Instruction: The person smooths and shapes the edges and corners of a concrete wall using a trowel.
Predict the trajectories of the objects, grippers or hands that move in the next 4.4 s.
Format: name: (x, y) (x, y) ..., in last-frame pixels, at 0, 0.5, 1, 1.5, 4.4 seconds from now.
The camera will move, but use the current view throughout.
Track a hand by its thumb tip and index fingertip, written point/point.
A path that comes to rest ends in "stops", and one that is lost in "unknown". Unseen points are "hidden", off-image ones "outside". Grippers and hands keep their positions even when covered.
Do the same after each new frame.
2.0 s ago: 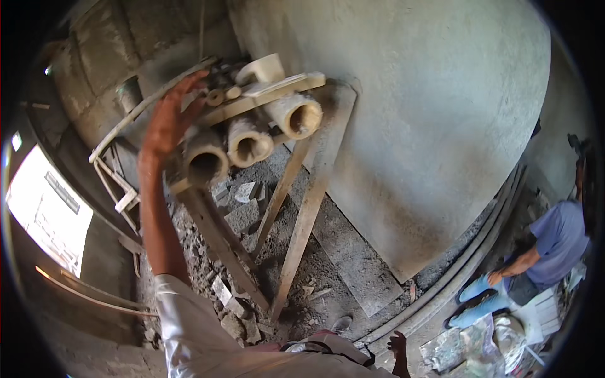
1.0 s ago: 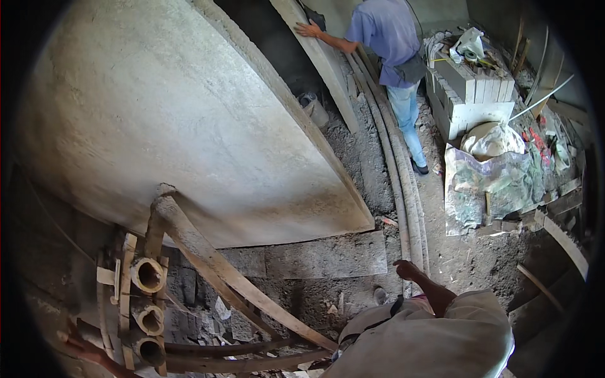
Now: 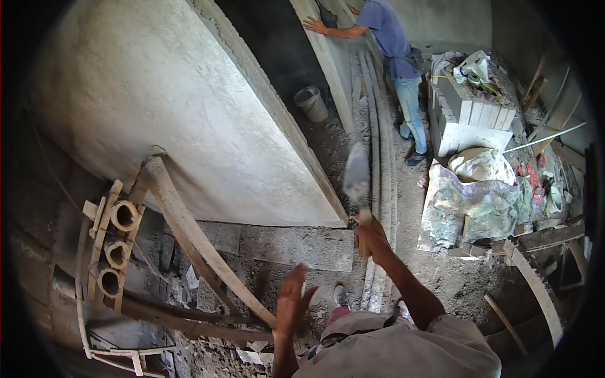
metal trowel with wooden handle: (359, 189) (299, 180) (300, 172) (310, 182) (330, 209)
left hand: (317, 288)/(306, 267) (230, 267)/(208, 248) (165, 72)/(147, 63) (204, 46)/(176, 36) unknown
right hand: (355, 227)/(356, 221) (296, 181)/(297, 187) (300, 180)/(302, 183) (310, 206)/(315, 202) (317, 215)/(316, 218)

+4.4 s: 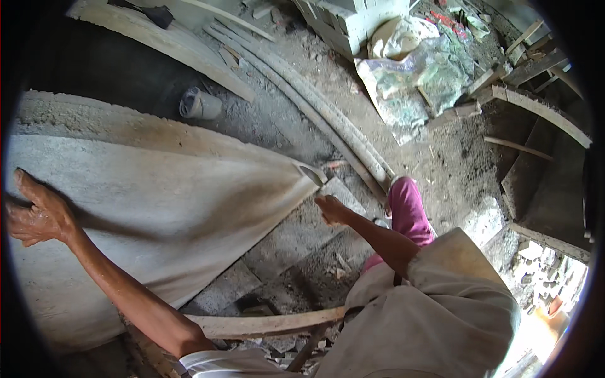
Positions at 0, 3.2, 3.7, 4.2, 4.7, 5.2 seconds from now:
metal trowel with wooden handle: (315, 181) (308, 181) (108, 198) (229, 187) (264, 172) (265, 174)
right hand: (309, 200)/(309, 202) (308, 209)/(314, 204) (161, 261)/(155, 208) (229, 208)/(230, 185) (262, 201)/(268, 194) (267, 200)/(270, 194)

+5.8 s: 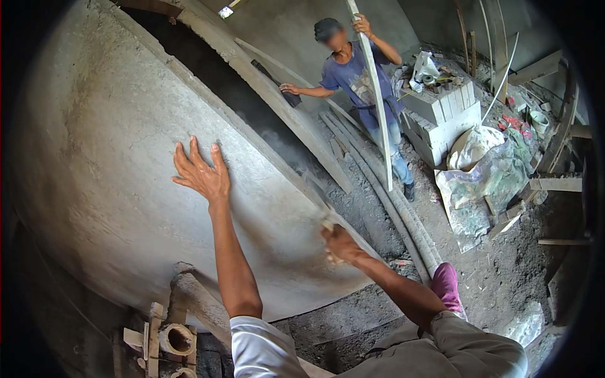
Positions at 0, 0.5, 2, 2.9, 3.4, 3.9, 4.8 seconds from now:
metal trowel with wooden handle: (323, 210) (364, 242) (364, 248) (282, 249) (266, 261) (316, 269) hidden
left hand: (215, 147)/(194, 140) (226, 146)/(200, 131) (391, 353)/(397, 353) (350, 339)/(356, 331) (392, 361)/(388, 361) (394, 361)/(391, 360) (380, 331)/(378, 326)
right hand: (314, 227)/(318, 232) (358, 265)/(356, 256) (364, 279)/(365, 272) (317, 282)/(314, 265) (287, 269)/(280, 252) (335, 272)/(326, 260) (392, 297)/(395, 290)

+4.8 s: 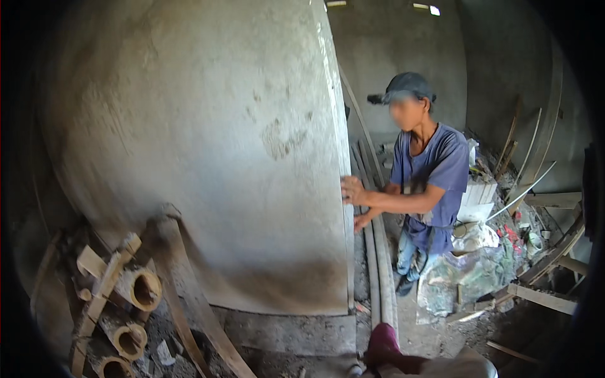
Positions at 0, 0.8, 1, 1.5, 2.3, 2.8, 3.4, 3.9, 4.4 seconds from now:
metal trowel with wooden handle: hidden hidden (361, 348) (377, 345) hidden hidden hidden hidden hidden
left hand: (331, 358)/(327, 353) (343, 376)/(331, 372) outside unknown
right hand: (354, 332)/(357, 327) (367, 344)/(371, 338) (370, 354)/(362, 344) (397, 348)/(394, 342) outside unknown

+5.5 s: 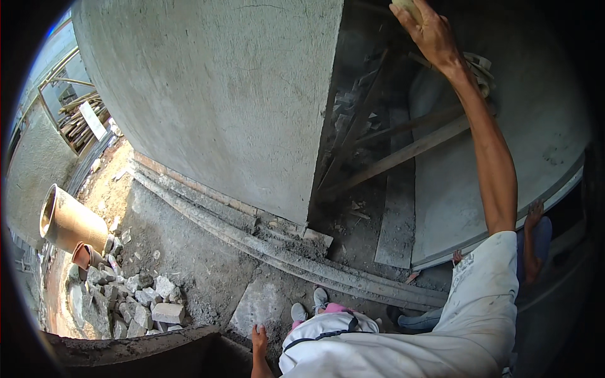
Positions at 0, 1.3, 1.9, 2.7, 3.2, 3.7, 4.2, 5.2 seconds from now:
metal trowel with wooden handle: (405, 8) (352, 20) (369, 12) (353, 18) (336, 43) (338, 60) (342, 37) (340, 75)
right hand: (390, 17)/(394, 2) (376, 49)/(379, 35) (371, 53)/(375, 37) (370, 58)/(375, 43) (363, 75)/(369, 60) (357, 84)/(362, 71) (361, 72)/(366, 57) (359, 106)/(365, 91)

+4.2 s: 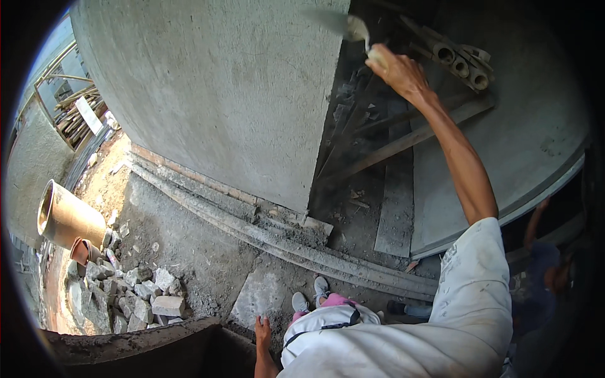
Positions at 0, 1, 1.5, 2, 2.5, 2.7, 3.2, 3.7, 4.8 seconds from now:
metal trowel with wooden handle: (354, 28) (349, 65) (351, 83) (344, 97) (348, 51) (338, 102) (347, 80) (336, 132) (338, 135)
left hand: (265, 316)/(258, 313) (266, 315)/(260, 312) (270, 309)/(263, 306) (294, 325)/(285, 321) (302, 322)/(299, 316) (294, 322)/(283, 315) (290, 318)/(289, 318) (268, 321)/(263, 321) (285, 319)/(278, 318)
right hand: (371, 61)/(375, 49) (367, 94)/(373, 80) (361, 112)/(365, 96) (361, 120)/(364, 105) (358, 101)/(365, 86) (360, 128)/(365, 114) (353, 124)/(360, 109) (352, 149)/(354, 136) (351, 161)/(351, 148)

